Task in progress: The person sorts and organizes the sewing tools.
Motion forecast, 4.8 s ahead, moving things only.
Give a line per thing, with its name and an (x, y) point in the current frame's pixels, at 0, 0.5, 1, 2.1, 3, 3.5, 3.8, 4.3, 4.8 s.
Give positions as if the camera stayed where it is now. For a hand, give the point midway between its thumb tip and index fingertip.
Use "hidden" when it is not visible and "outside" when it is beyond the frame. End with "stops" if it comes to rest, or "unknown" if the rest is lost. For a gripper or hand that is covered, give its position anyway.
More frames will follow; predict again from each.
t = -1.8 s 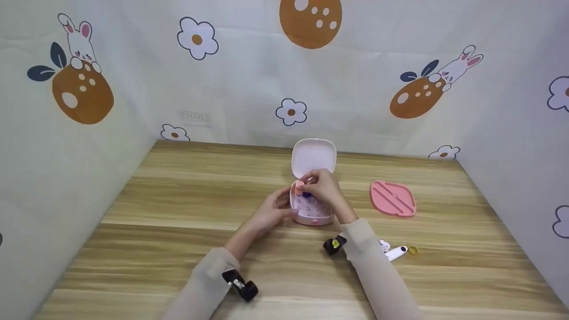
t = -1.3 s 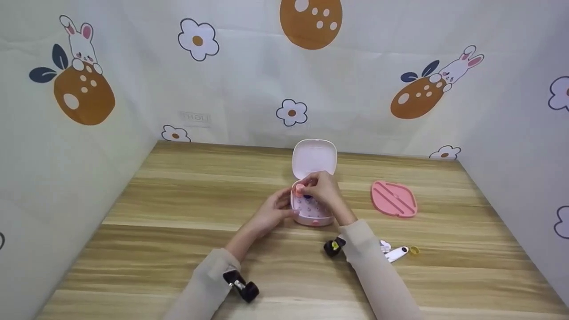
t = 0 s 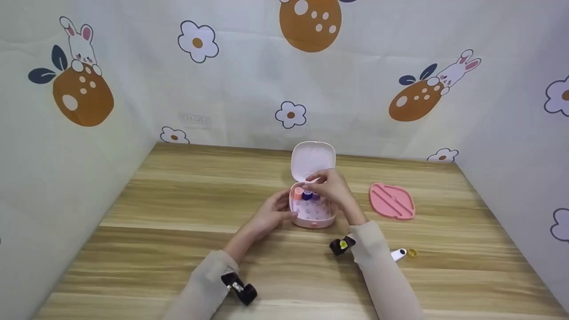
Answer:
right hand: (302, 188) (309, 188) (319, 192) (349, 193) (378, 189) (392, 193) (398, 197) (399, 202) (394, 204)

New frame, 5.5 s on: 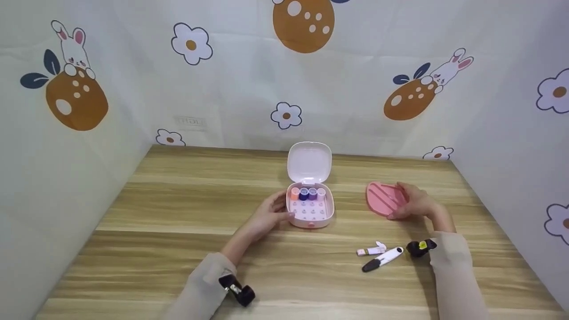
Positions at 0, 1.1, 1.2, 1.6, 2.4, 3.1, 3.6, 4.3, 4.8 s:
pink grooved insert tray: (387, 199) (387, 195) (387, 194) (384, 192) (371, 188) (353, 189) (341, 191) (326, 194) (321, 196)
right hand: (391, 202) (390, 199) (389, 198) (386, 196) (371, 193) (356, 194) (344, 196) (331, 199) (324, 200)

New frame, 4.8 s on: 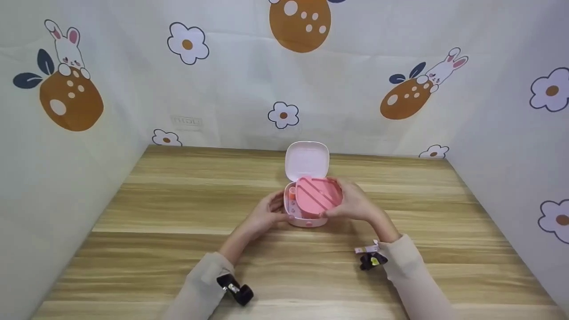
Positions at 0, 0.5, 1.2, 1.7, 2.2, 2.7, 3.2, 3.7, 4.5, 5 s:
pink grooved insert tray: (318, 196) (310, 198) stops
right hand: (322, 199) (315, 200) (310, 202) (309, 202) (310, 202) (315, 200) (322, 201) (325, 201) (340, 210) (349, 220)

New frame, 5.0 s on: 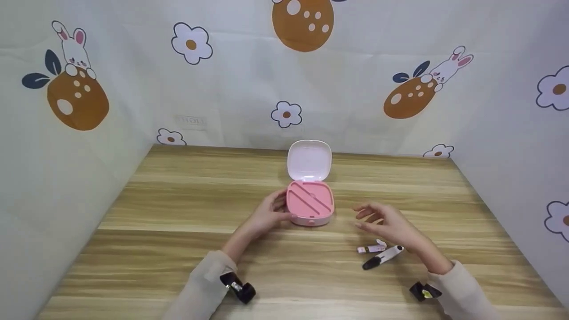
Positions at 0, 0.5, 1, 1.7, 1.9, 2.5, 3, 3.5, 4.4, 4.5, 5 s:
small white needle tube: (369, 249) (369, 249) (367, 250) (366, 247) (367, 247) (367, 247) (366, 238) (365, 233) (346, 213) (344, 211) (330, 206)
right hand: (352, 219) (362, 233) (363, 248) (362, 250) (363, 249) (362, 250) (362, 242) (359, 236) (343, 217) (341, 216) (329, 212)

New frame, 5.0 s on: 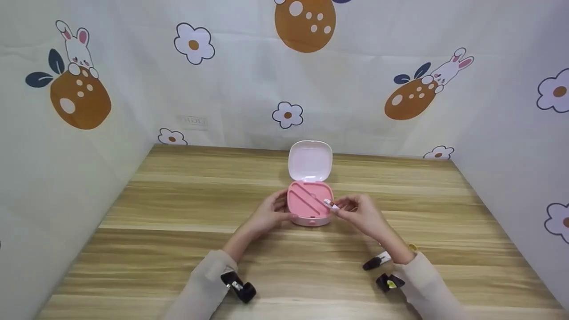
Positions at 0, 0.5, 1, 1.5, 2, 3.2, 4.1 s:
small white needle tube: (332, 205) (320, 201) (311, 199) (304, 200) (301, 200) stops
right hand: (330, 212) (320, 207) (310, 204) (303, 205) (298, 205) (296, 205) (301, 207)

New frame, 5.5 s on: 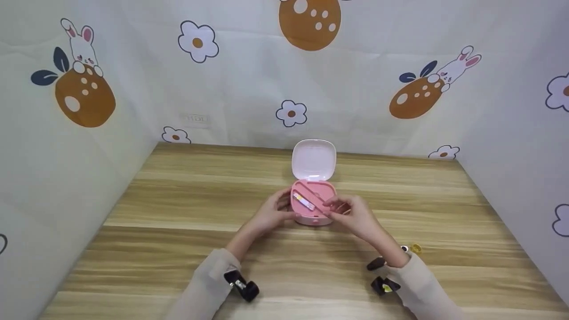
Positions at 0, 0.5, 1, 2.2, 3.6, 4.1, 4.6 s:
right hand: (322, 213) (332, 217) (349, 223) (389, 233) (413, 252) stops

